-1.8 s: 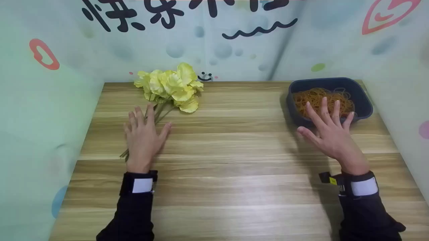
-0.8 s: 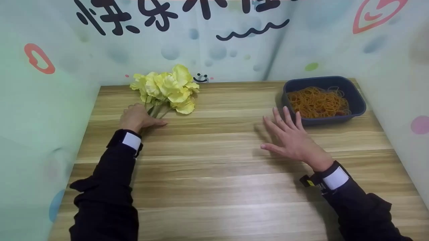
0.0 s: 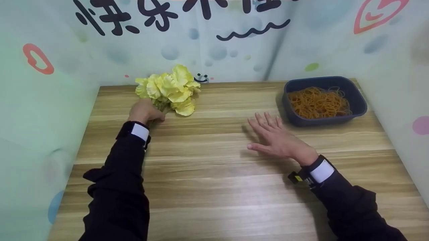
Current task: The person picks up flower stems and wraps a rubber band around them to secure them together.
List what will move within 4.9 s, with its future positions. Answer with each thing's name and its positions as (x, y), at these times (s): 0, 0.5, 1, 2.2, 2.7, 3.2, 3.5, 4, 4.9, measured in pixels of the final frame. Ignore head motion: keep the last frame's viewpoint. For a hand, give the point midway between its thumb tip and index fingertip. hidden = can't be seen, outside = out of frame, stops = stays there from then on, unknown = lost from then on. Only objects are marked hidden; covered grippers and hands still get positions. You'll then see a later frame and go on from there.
bunch of yellow flowers: (164, 99) (165, 99) (164, 95) (174, 105) (179, 111) (183, 115) (180, 115) (179, 114) (172, 113)
left hand: (158, 113) (160, 113) (174, 107) (197, 101) (205, 108) (202, 104) (198, 105) (194, 104) (187, 103)

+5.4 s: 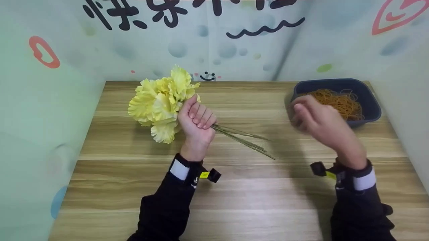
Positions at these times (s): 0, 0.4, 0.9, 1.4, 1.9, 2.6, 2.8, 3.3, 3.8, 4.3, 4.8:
orange rubber band: hidden hidden hidden hidden hidden (316, 108) (318, 103) (326, 97) (317, 105) (315, 108) (309, 99)
right hand: (292, 103) (317, 90) (316, 99) (304, 107) (305, 112) (318, 97) (323, 91) (334, 82) (324, 94) (320, 97) (323, 87)

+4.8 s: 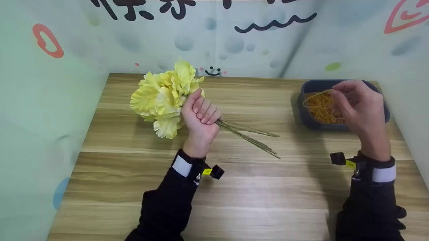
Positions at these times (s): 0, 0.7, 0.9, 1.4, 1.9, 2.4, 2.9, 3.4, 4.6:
bunch of yellow flowers: (179, 104) (179, 105) (179, 105) (181, 105) (185, 105) (187, 106) (189, 106) (187, 105) (175, 107)
orange rubber band: (317, 98) (299, 131) (292, 133) (281, 136) (263, 137) (247, 130) (241, 131) (238, 136) (234, 135)
left hand: (196, 96) (197, 96) (197, 96) (199, 97) (203, 98) (205, 99) (206, 100) (203, 99) (192, 98)
right hand: (332, 87) (304, 117) (299, 121) (288, 124) (272, 125) (255, 123) (246, 121) (237, 138) (228, 146)

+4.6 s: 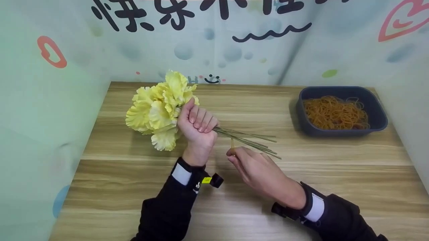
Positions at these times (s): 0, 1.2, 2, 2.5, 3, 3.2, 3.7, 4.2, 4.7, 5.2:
bunch of yellow flowers: (175, 115) (193, 108) (193, 112) (187, 112) (180, 112) (178, 111) (176, 110) (177, 110) (182, 110) (187, 110)
orange rubber band: (233, 142) (249, 143) (249, 147) (244, 149) (238, 146) (234, 146) (233, 146) (239, 143) (243, 143) (245, 145)
left hand: (191, 106) (208, 108) (209, 113) (202, 111) (196, 109) (195, 108) (193, 107) (195, 108) (200, 108) (204, 109)
right hand: (227, 153) (260, 120) (244, 128) (234, 141) (228, 156) (224, 163) (228, 167) (244, 150) (252, 133) (254, 131)

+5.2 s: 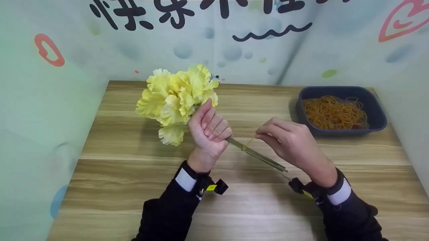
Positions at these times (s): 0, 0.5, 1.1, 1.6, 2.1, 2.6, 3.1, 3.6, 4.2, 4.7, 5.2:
bunch of yellow flowers: (187, 110) (184, 108) (195, 111) (188, 112) (178, 111) (173, 109) (171, 111) (169, 111) (179, 109) (189, 112) (189, 113)
orange rubber band: (246, 145) (244, 145) (248, 151) (247, 150) (236, 145) (231, 147) (232, 147) (236, 144) (247, 140) (250, 146) (249, 152)
left hand: (204, 109) (201, 107) (212, 112) (206, 112) (194, 108) (189, 106) (188, 107) (187, 106) (199, 107) (208, 112) (207, 112)
right hand: (255, 130) (256, 139) (245, 136) (238, 141) (224, 162) (224, 171) (232, 169) (247, 159) (271, 116) (255, 120) (239, 137)

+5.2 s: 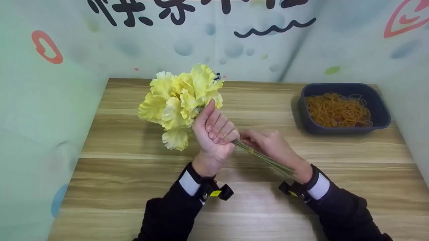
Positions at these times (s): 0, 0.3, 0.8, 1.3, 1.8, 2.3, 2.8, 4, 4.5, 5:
bunch of yellow flowers: (190, 111) (186, 111) (177, 109) (169, 109) (164, 108) (159, 109) (154, 110) (147, 107) (152, 102) (156, 101)
orange rubber band: (251, 151) (247, 149) (239, 144) (233, 141) (232, 143) (236, 137) (238, 131) (234, 129) (234, 140) (236, 145)
left hand: (209, 111) (204, 109) (193, 106) (186, 104) (182, 103) (177, 103) (172, 102) (165, 100) (171, 98) (175, 100)
right hand: (241, 135) (230, 148) (228, 159) (229, 162) (236, 166) (257, 149) (272, 139) (285, 128) (284, 149) (288, 156)

